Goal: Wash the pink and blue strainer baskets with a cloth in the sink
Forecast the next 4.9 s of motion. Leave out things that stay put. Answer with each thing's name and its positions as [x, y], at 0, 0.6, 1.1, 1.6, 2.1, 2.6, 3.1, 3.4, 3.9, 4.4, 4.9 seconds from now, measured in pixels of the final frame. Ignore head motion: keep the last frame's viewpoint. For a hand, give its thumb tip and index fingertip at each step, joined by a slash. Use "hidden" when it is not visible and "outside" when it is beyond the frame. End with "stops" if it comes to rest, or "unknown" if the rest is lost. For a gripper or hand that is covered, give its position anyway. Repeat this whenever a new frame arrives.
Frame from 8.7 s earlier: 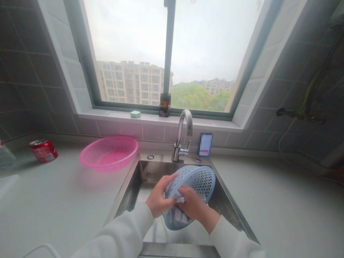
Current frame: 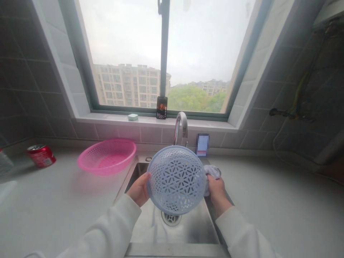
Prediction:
blue strainer basket: [176, 180] [166, 195] [165, 194] [166, 192] [166, 193] [168, 196] [169, 195] [167, 195] [166, 198] [170, 190] [168, 192]
pale gray cloth: hidden [173, 188] [173, 193] [179, 189] [177, 189] [185, 184] [187, 182] [178, 191] [173, 199] [168, 203] [175, 195]
left hand: [152, 173]/[158, 171] [173, 200]/[175, 182] [176, 203]/[179, 185] [174, 205]/[179, 188] [172, 196]/[177, 187] [170, 186]/[169, 192] [169, 183]/[167, 192] [170, 183]/[166, 192] [170, 185]/[168, 191] [169, 184]/[165, 193] [169, 182]/[173, 190]

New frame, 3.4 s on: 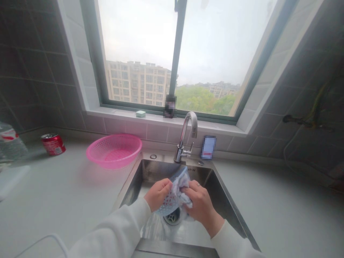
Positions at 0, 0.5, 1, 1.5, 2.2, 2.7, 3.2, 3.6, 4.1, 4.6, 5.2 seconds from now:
blue strainer basket: [171, 194] [170, 197] [175, 190] [173, 191] [175, 196] [174, 196] [176, 195] [171, 200] [175, 195] [172, 201] [172, 193]
pale gray cloth: [182, 191] [177, 199] [172, 203] [179, 195] [192, 184] [192, 184] [195, 183] [184, 190] [191, 186] [188, 191] [186, 190]
left hand: [175, 183]/[170, 192] [175, 185]/[172, 191] [175, 183]/[170, 192] [174, 182]/[177, 190] [173, 181]/[168, 192] [174, 183]/[168, 192] [174, 186]/[170, 194] [173, 183]/[167, 193] [173, 183]/[165, 191] [173, 189]/[171, 194] [174, 185]/[167, 191]
right hand: [183, 197]/[179, 194] [180, 200]/[177, 196] [178, 203]/[174, 201] [180, 200]/[177, 198] [189, 188]/[186, 187] [190, 187]/[188, 186] [196, 183]/[193, 183] [184, 194]/[182, 193] [189, 190]/[187, 188] [186, 193]/[185, 193] [185, 195]/[183, 194]

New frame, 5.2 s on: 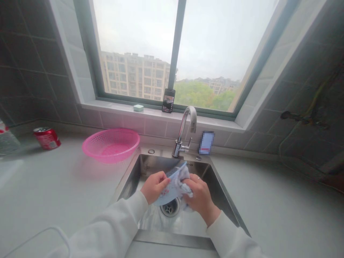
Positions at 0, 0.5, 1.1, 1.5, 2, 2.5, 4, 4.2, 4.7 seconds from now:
blue strainer basket: [170, 186] [170, 184] [172, 189] [173, 187] [173, 186] [168, 198] [168, 195] [170, 192] [171, 186]
pale gray cloth: [183, 184] [187, 183] [190, 182] [192, 178] [192, 178] [179, 189] [184, 186] [183, 185] [190, 182]
left hand: [172, 179]/[165, 185] [172, 178]/[164, 184] [172, 188]/[173, 186] [172, 180]/[166, 184] [173, 182]/[170, 185] [170, 192]/[168, 190] [174, 184]/[172, 186] [173, 183]/[168, 187] [173, 180]/[167, 185]
right hand: [182, 188]/[181, 187] [184, 187]/[182, 186] [187, 185]/[184, 185] [190, 180]/[187, 178] [191, 180]/[188, 177] [181, 193]/[178, 191] [182, 192]/[179, 188] [182, 191]/[179, 188] [186, 186]/[184, 184]

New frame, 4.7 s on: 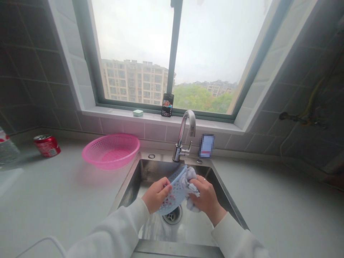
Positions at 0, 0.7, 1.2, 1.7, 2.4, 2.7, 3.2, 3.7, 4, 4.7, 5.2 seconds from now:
blue strainer basket: [173, 191] [171, 198] [173, 191] [170, 194] [172, 184] [172, 183] [173, 185] [175, 188] [172, 187] [174, 188] [172, 182]
pale gray cloth: [191, 186] [187, 189] [183, 196] [180, 201] [195, 184] [193, 186] [199, 184] [199, 184] [194, 186] [200, 184] [194, 184]
left hand: [174, 185]/[169, 191] [173, 188]/[168, 193] [172, 181]/[165, 189] [172, 183]/[169, 183] [168, 180]/[167, 177] [169, 180]/[166, 177] [172, 185]/[168, 183] [174, 189]/[170, 186] [173, 188]/[169, 185] [171, 190]/[169, 185] [166, 179]/[163, 178]
right hand: [188, 191]/[185, 188] [185, 195]/[183, 194] [184, 198]/[183, 198] [182, 204]/[180, 200] [192, 183]/[192, 185] [191, 183]/[190, 183] [196, 177]/[195, 177] [197, 175]/[195, 175] [191, 182]/[192, 184] [197, 179]/[195, 176] [192, 183]/[191, 184]

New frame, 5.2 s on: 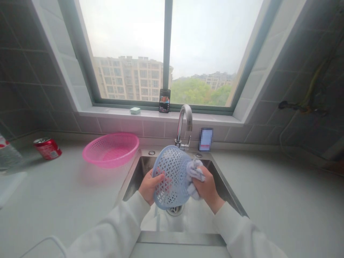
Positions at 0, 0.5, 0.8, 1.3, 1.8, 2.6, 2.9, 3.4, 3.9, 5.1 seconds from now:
blue strainer basket: [172, 177] [165, 171] [165, 170] [167, 178] [170, 186] [176, 189] [174, 189] [167, 187] [171, 180] [170, 187]
pale gray cloth: [194, 177] [186, 185] [195, 177] [201, 182] [189, 185] [198, 179] [199, 179] [184, 184] [183, 185] [199, 179]
left hand: [165, 174]/[163, 173] [155, 167]/[153, 167] [151, 166]/[152, 164] unknown
right hand: [192, 176]/[192, 177] [186, 187]/[184, 185] [192, 175]/[191, 174] [198, 173]/[196, 169] [189, 186]/[186, 184] [196, 175]/[193, 172] [198, 175]/[194, 171] [186, 187]/[182, 184] [184, 187]/[183, 186] [199, 173]/[196, 169]

